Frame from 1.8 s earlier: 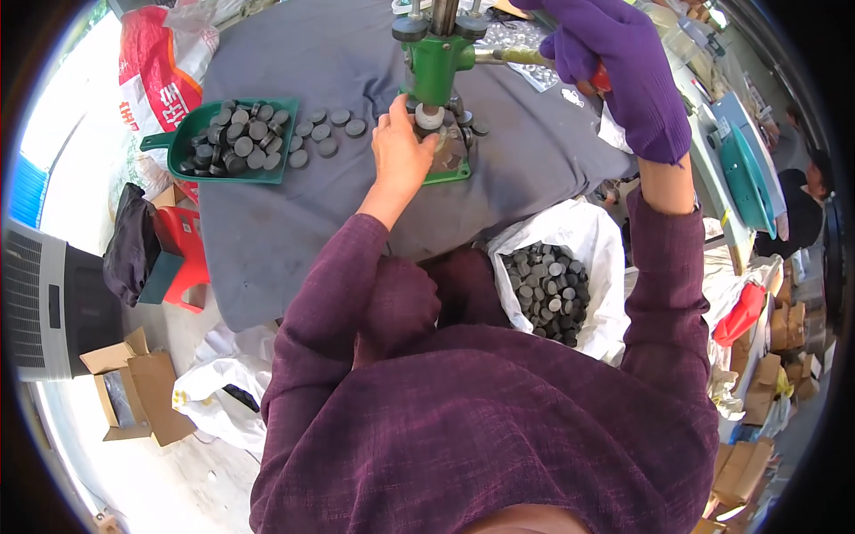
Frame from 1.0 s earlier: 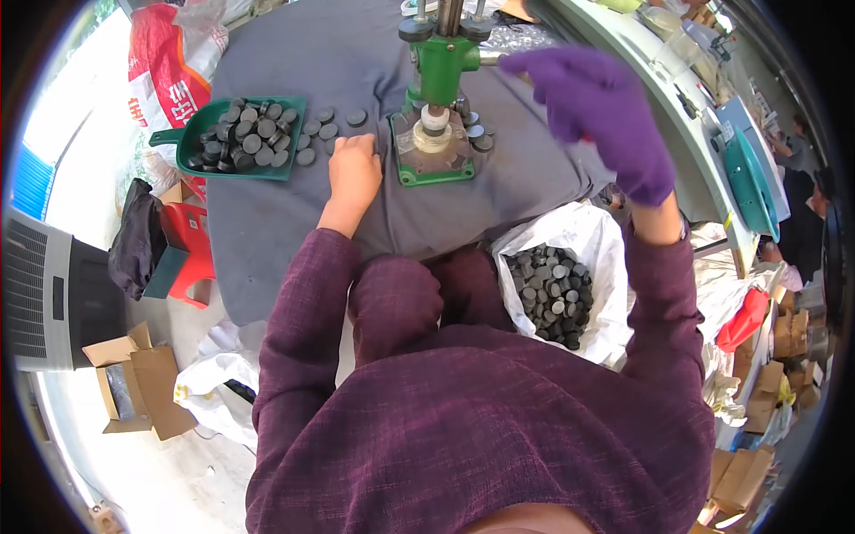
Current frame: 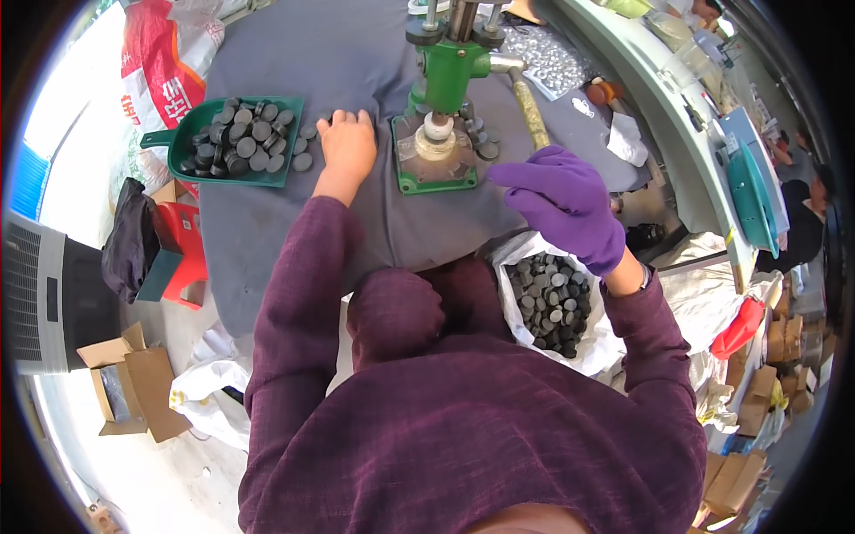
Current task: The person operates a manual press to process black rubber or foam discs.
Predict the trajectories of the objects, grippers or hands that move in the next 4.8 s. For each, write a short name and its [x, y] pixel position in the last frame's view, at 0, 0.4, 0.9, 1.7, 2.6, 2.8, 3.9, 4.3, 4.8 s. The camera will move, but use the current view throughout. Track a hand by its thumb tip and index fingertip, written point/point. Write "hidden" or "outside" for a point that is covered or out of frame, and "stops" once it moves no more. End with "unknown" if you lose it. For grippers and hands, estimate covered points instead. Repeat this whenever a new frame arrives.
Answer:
press lever with red knob: [533, 117] [560, 71] [541, 118] [536, 116] [530, 103] [534, 106] [537, 117] [557, 90] [562, 73]
black disc: [387, 130] [408, 136] hidden hidden hidden hidden hidden hidden hidden
left hand: [361, 131]/[360, 123] [410, 146]/[391, 112] [420, 129]/[402, 87] [365, 153]/[334, 131] [377, 181]/[372, 177] [379, 176]/[374, 166] [371, 140]/[365, 118] [373, 172]/[375, 160] [436, 145]/[414, 101]
right hand: [515, 201]/[498, 176] [581, 26]/[542, 12] [520, 203]/[503, 180] [519, 195]/[503, 171] [544, 169]/[526, 145] [550, 172]/[529, 148] [518, 204]/[506, 179] [577, 66]/[535, 53] [594, 15]/[549, 13]

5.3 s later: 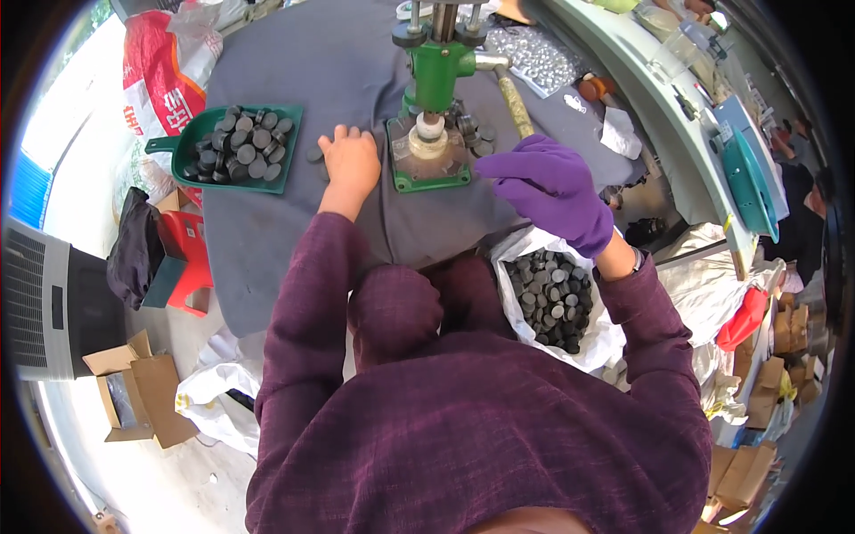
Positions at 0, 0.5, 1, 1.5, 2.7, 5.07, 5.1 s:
press lever with red knob: [517, 109] [539, 64] [531, 65] [517, 107] [527, 73] stops
left hand: [364, 149]/[364, 139] [390, 147]/[370, 114] [438, 141]/[399, 95] [345, 164]/[341, 161] [437, 139]/[397, 94] stops
right hand: [503, 189]/[487, 168] [569, 1]/[523, 1] [568, 13]/[525, 11] [507, 187]/[491, 166] [568, 32]/[524, 31] stops

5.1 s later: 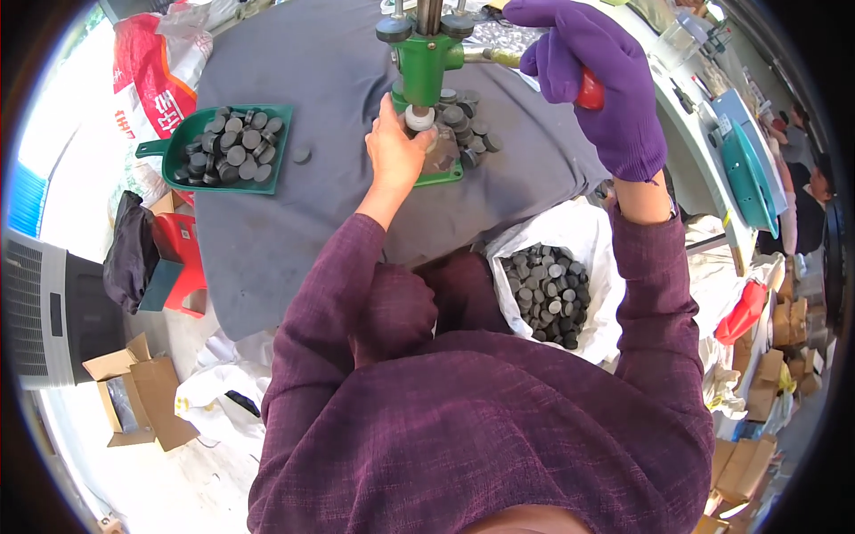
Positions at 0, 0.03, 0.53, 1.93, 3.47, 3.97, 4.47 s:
press lever with red knob: [521, 60] [518, 61] [508, 84] [522, 54] [512, 96] [509, 60] [520, 52]
black disc: [301, 154] [301, 154] hidden [386, 122] hidden hidden hidden
left hand: [431, 136]/[390, 96] [431, 136]/[390, 97] [328, 164]/[329, 152] [391, 136]/[381, 129] [425, 138]/[392, 101] [276, 167]/[261, 166] [344, 156]/[321, 127]
right hand: [570, 18]/[519, 21] [568, 20]/[516, 24] [517, 153]/[496, 138] outside/[522, 1] [514, 179]/[499, 162] [555, 55]/[514, 44] [561, 21]/outside

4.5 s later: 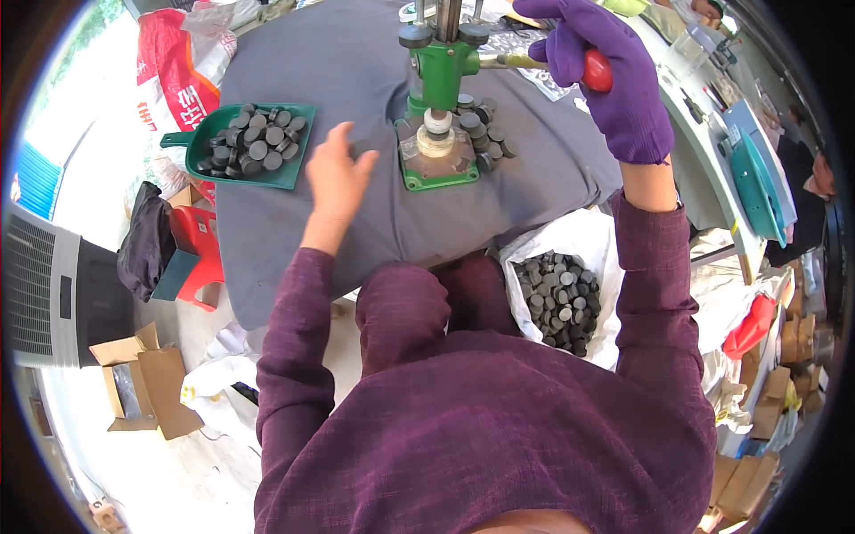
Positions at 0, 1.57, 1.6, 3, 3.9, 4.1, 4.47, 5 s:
press lever with red knob: [534, 61] [521, 97] [522, 97] [522, 6] stops
small pile of black discs: [484, 131] [484, 131] [484, 131] [484, 131] [471, 126] [469, 125] [477, 135] [487, 150]
left hand: [366, 157]/[344, 129] [262, 166]/[262, 172] [260, 167]/[260, 173] [393, 96]/[415, 100] [396, 119]/[402, 112] [398, 125]/[400, 116] [406, 152]/[399, 128] [410, 150]/[404, 125]
right hand: [569, 31]/[536, 12] [533, 162]/[518, 143] [534, 157]/[518, 140] [419, 171]/[418, 145] [431, 112]/[428, 102] [460, 109]/[461, 104] [435, 96]/[435, 91] [467, 114]/[466, 107]

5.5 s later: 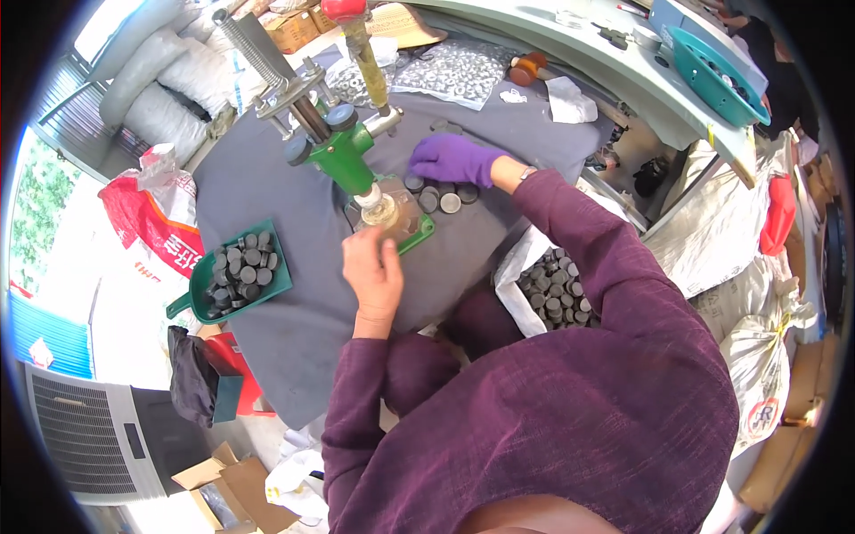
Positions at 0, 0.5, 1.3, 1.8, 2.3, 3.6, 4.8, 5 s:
green plastic scoop: [238, 274] [238, 274] [238, 274] [238, 274] [238, 274] [238, 274] [250, 262] [252, 259]
large pile of black discs: [242, 271] [242, 271] [242, 271] [242, 271] [242, 271] [242, 271] [276, 252] [286, 249]
small pile of black discs: [441, 191] [451, 178] [478, 182] hidden hidden hidden hidden hidden
left hand: [389, 241]/[378, 222] [472, 210]/[439, 171] [504, 213]/[463, 163] [578, 275]/[576, 234] [449, 161]/[424, 154] [302, 277]/[308, 274] [277, 281]/[271, 283] [280, 282]/[274, 284]
right hand: [415, 168]/[413, 162] [433, 148]/[429, 141] [473, 149]/[464, 145] [583, 219]/[573, 217] [466, 153]/[460, 140] [572, 297]/[563, 273] [427, 256]/[426, 244] [398, 268]/[397, 257]

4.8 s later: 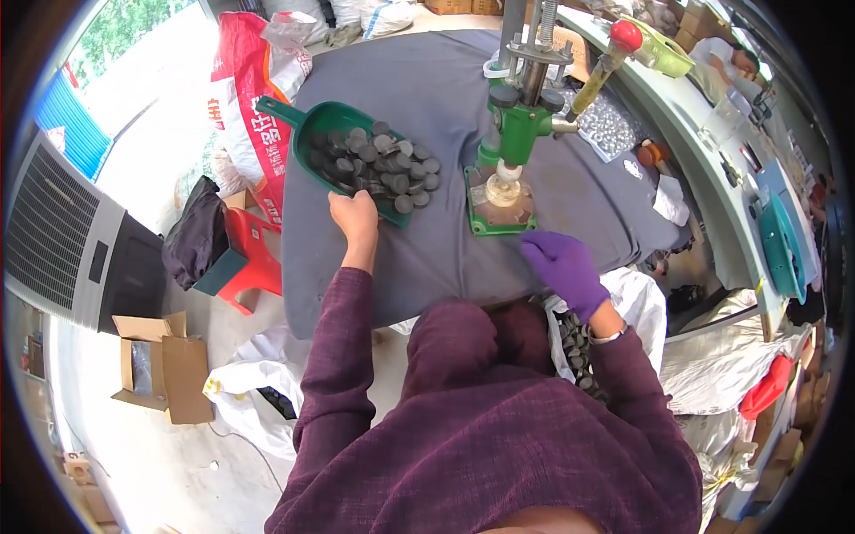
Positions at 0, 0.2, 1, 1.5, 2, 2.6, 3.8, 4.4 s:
green plastic scoop: [350, 158] [357, 156] [346, 147] [343, 124] [314, 132] [294, 142] [292, 285] [247, 427]
large pile of black discs: [381, 164] [395, 168] [405, 179] [413, 187] stops
left hand: [361, 190]/[352, 189] [365, 192]/[356, 191] [353, 187]/[337, 177] [340, 180]/[320, 160] [320, 180]/[301, 170] [308, 182]/[290, 171] [246, 355]/[211, 331] [255, 475]/[259, 480]
right hand: [531, 248]/[530, 237] [501, 242]/[500, 233] [484, 239]/[484, 228] [483, 240]/[484, 229] [483, 240]/[483, 228] [447, 255]/[441, 236] [360, 240]/[359, 249] [344, 265]/[333, 274]

